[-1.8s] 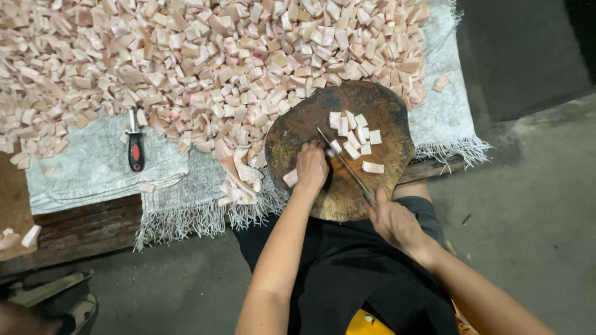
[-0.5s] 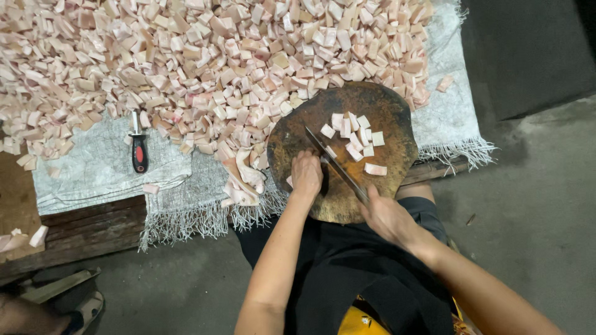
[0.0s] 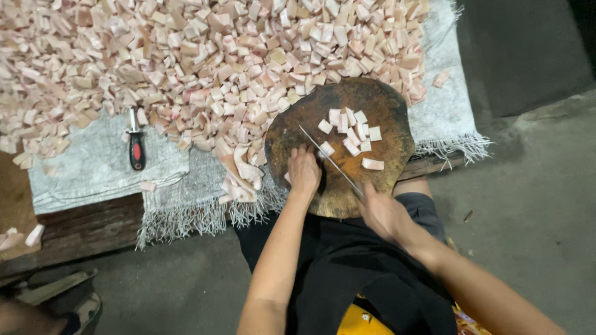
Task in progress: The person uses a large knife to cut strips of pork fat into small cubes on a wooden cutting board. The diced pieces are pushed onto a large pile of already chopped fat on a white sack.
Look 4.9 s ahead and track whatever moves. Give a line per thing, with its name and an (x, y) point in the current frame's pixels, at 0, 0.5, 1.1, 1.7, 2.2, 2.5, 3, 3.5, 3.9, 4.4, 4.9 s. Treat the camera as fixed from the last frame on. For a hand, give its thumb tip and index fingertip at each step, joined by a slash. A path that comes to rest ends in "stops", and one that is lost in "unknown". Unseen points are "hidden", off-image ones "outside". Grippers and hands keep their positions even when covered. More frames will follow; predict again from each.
large cleaver knife: (331, 161) (308, 127) (348, 160) (327, 149) (336, 156) (344, 147) (346, 172) (331, 161) (310, 147) (339, 151) (345, 182)
short pork fat strip: (300, 167) (311, 163) (319, 152) (320, 152) (317, 151) (308, 160) (317, 151) (318, 155) (316, 157) (314, 160) (314, 154)
left hand: (312, 158)/(314, 145) (317, 161)/(315, 149) (312, 167)/(307, 151) (313, 156)/(317, 149) (313, 155)/(312, 144) (306, 172)/(293, 144) (307, 156)/(309, 145) (309, 160)/(314, 150) (311, 158)/(310, 149) (312, 172)/(300, 146) (302, 155)/(302, 150)
right hand: (358, 200)/(368, 187) (330, 163)/(343, 155) (373, 198)/(383, 189) (353, 189)/(362, 172) (362, 194)/(371, 182) (369, 185)/(379, 174) (374, 210)/(383, 200) (357, 197)/(366, 189) (339, 182)/(348, 171) (365, 192)/(377, 188) (372, 219)/(386, 214)

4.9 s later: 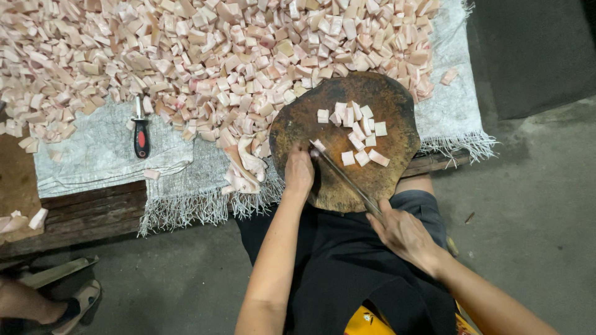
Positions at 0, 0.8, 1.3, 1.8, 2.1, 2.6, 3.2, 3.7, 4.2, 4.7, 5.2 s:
large cleaver knife: (346, 179) (307, 148) (355, 134) (346, 126) (334, 175) (364, 148) (365, 148) (362, 157) (347, 173) (315, 137) (341, 158)
long curved pork fat strip: (251, 161) (251, 161) (251, 161) (251, 161) (249, 158) (255, 164) (309, 155) (310, 158) (302, 162) (300, 156) (303, 164)
left hand: (303, 151)/(303, 146) (308, 157)/(305, 147) (312, 159)/(309, 142) (239, 163)/(238, 163) (262, 161)/(249, 164) (245, 158)/(257, 147) (319, 155)/(314, 142) (316, 137)/(314, 136) (314, 156)/(317, 144) (317, 156)/(318, 147) (324, 159)/(314, 144)
right hand: (371, 217)/(386, 212) (335, 182)/(345, 171) (375, 173)/(378, 163) (377, 173)/(388, 175) (368, 209)/(378, 205) (386, 192)/(400, 190) (388, 192)/(399, 188) (384, 197)/(395, 190) (371, 216)/(383, 207) (341, 177)/(350, 169) (365, 194)/(374, 187)

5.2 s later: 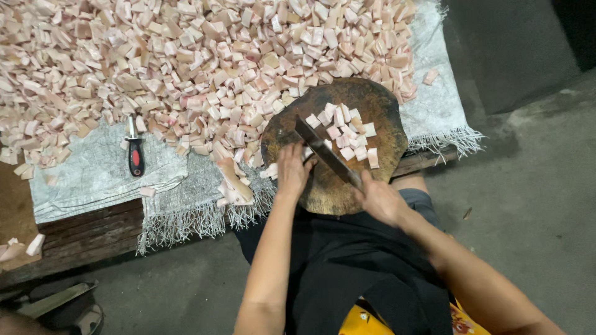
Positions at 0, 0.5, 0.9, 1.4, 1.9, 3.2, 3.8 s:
large cleaver knife: (327, 154) (333, 146) (336, 155) (333, 169) (300, 130) (330, 166) (289, 122)
right hand: (353, 187)/(362, 179) (356, 180)/(368, 168) (362, 194)/(372, 188) (363, 206)/(372, 194) (328, 164)/(336, 154) (357, 204)/(367, 192) (317, 158)/(326, 151)

